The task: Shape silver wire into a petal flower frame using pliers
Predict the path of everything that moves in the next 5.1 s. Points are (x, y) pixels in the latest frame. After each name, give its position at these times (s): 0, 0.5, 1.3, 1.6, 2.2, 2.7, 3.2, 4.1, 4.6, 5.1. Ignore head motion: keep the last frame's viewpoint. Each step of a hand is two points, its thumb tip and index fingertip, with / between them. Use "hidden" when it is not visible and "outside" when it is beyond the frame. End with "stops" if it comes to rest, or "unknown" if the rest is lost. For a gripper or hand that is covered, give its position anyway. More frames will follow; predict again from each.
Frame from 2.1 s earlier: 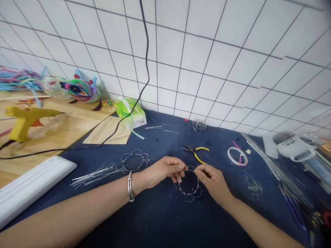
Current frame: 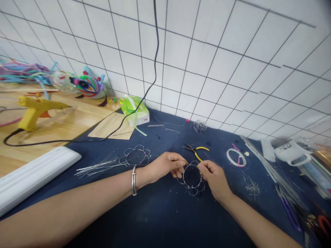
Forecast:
silver wire flower frame: (192, 177) (193, 177) (195, 173) (195, 172) (195, 169) (195, 168) (193, 170) (192, 174) (193, 173) (189, 178)
left hand: (186, 163)/(188, 165) (185, 166)/(190, 164) (186, 171)/(191, 157) (185, 168)/(190, 156) (183, 160)/(189, 154) (184, 163)/(189, 157) (186, 161)/(186, 162) (185, 166)/(188, 161) (186, 167)/(189, 163) (188, 165)/(188, 168)
right hand: (201, 165)/(199, 170) (202, 165)/(201, 170) (204, 163)/(202, 166) (205, 162)/(202, 166) (205, 161)/(203, 164) (205, 161)/(203, 164) (202, 161)/(201, 165) (201, 163)/(200, 168) (201, 163)/(200, 168) (197, 166)/(196, 169)

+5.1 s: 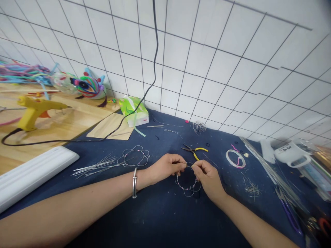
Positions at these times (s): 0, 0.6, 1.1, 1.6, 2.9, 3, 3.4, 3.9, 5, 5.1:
silver wire flower frame: (187, 179) (186, 180) (188, 177) (187, 177) (178, 181) (178, 181) (179, 174) (179, 171) (175, 168) (176, 169)
yellow-handled needle-nose pliers: (194, 152) (194, 152) (194, 152) (194, 152) (194, 152) (194, 152) (194, 152) (196, 152) (201, 154) (197, 156)
left hand: (186, 166)/(187, 169) (186, 167)/(185, 170) (185, 167)/(185, 167) (184, 167)/(185, 166) (184, 167)/(183, 166) (184, 167)/(182, 166) (182, 160)/(179, 160) (181, 157)/(179, 155) (178, 154)/(177, 152) (178, 154)/(177, 153)
right hand: (195, 167)/(194, 170) (195, 167)/(193, 171) (196, 168)/(195, 171) (196, 170)/(194, 172) (190, 163)/(185, 166) (190, 162)/(184, 165) (209, 161)/(207, 152) (205, 159)/(204, 150) (196, 163)/(199, 153) (193, 163)/(194, 153)

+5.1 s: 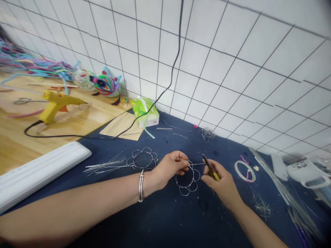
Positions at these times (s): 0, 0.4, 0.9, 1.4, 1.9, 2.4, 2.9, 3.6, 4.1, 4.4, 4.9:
silver wire flower frame: (186, 178) (185, 194) (183, 193) (182, 184) (181, 184) (181, 184) (181, 185) (182, 182) (183, 181) (183, 180) (183, 183)
yellow-handled needle-nose pliers: (211, 168) (213, 166) (209, 166) (199, 181) (198, 178) (198, 180) (198, 180) (202, 180) (207, 181) (206, 180) (214, 174)
left hand: (189, 163)/(188, 161) (194, 180)/(195, 175) (192, 179)/(193, 176) (189, 169)/(188, 166) (188, 169)/(187, 167) (187, 170)/(187, 169) (187, 170)/(187, 168) (189, 168)/(189, 168) (190, 170)/(191, 170) (190, 167)/(190, 166) (191, 170)/(191, 170)
right hand: (204, 174)/(205, 163) (205, 168)/(202, 168) (206, 166)/(200, 162) (202, 185)/(200, 175) (206, 181)/(200, 173) (208, 180)/(200, 173) (204, 181)/(201, 173) (202, 182)/(203, 174) (202, 183)/(205, 182) (203, 182)/(204, 176) (206, 175)/(206, 172)

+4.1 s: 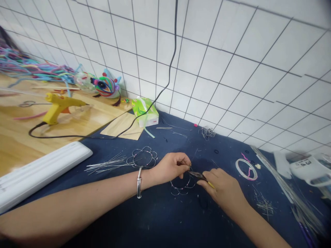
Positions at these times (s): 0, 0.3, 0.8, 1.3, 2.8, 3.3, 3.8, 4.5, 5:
yellow-handled needle-nose pliers: (202, 177) (200, 176) (208, 170) (207, 171) (207, 170) (207, 171) (202, 173) stops
left hand: (189, 167)/(190, 168) (189, 165)/(189, 164) (189, 168)/(190, 168) (191, 168)/(191, 170) (192, 168)/(189, 167) (192, 170)/(189, 167) (189, 164)/(188, 160) (191, 165)/(189, 163) (189, 167)/(190, 165)
right hand: (201, 181)/(205, 179) (202, 180)/(204, 174) (205, 173)/(206, 170) (205, 175)/(205, 171) (206, 173)/(204, 172) (205, 173)/(204, 173) (203, 177)/(205, 175) stops

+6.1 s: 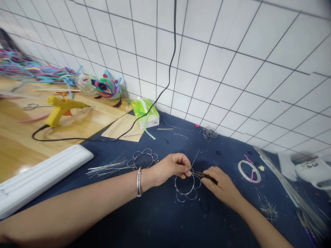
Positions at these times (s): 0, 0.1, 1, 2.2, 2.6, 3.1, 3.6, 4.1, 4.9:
silver wire flower frame: (186, 185) (186, 185) (186, 191) (188, 182) (189, 186) (188, 191) stops
yellow-handled needle-nose pliers: (205, 176) (205, 176) (205, 176) (211, 172) (210, 173) (209, 174) (211, 172) (207, 178) (208, 176)
left hand: (190, 170)/(191, 168) (190, 170)/(191, 168) (192, 175)/(191, 172) (190, 166)/(184, 163) (192, 171)/(188, 167) (191, 175)/(191, 171) (192, 171)/(190, 168) (191, 172)/(193, 168) (190, 174)/(193, 169)
right hand: (204, 179)/(203, 179) (204, 179)/(203, 179) (205, 179)/(202, 179) (211, 176)/(210, 172) (209, 177)/(207, 173) (208, 178)/(205, 174) (210, 176)/(208, 173) (208, 180)/(206, 181) (209, 178)/(208, 178)

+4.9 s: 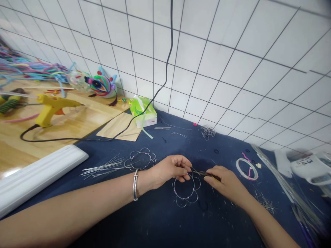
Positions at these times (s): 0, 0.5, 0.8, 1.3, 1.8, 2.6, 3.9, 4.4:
silver wire flower frame: (185, 188) (185, 192) (186, 186) (188, 189) (186, 192) (186, 201) (181, 193) (182, 192)
yellow-handled needle-nose pliers: (207, 174) (212, 177) (225, 173) (225, 173) (225, 173) (225, 173) (217, 177) (209, 190)
left hand: (189, 173)/(192, 168) (192, 178)/(193, 174) (196, 176)/(195, 172) (197, 177)/(194, 171) (192, 174)/(188, 172) (194, 181)/(189, 178) (189, 174)/(187, 170) (190, 172)/(188, 166)
right hand: (207, 177)/(206, 176) (208, 170)/(209, 168) (193, 167)/(194, 162) (202, 162)/(198, 163) (199, 166)/(197, 168) (197, 173)/(196, 174) (217, 181)/(217, 179) (203, 192)/(201, 185)

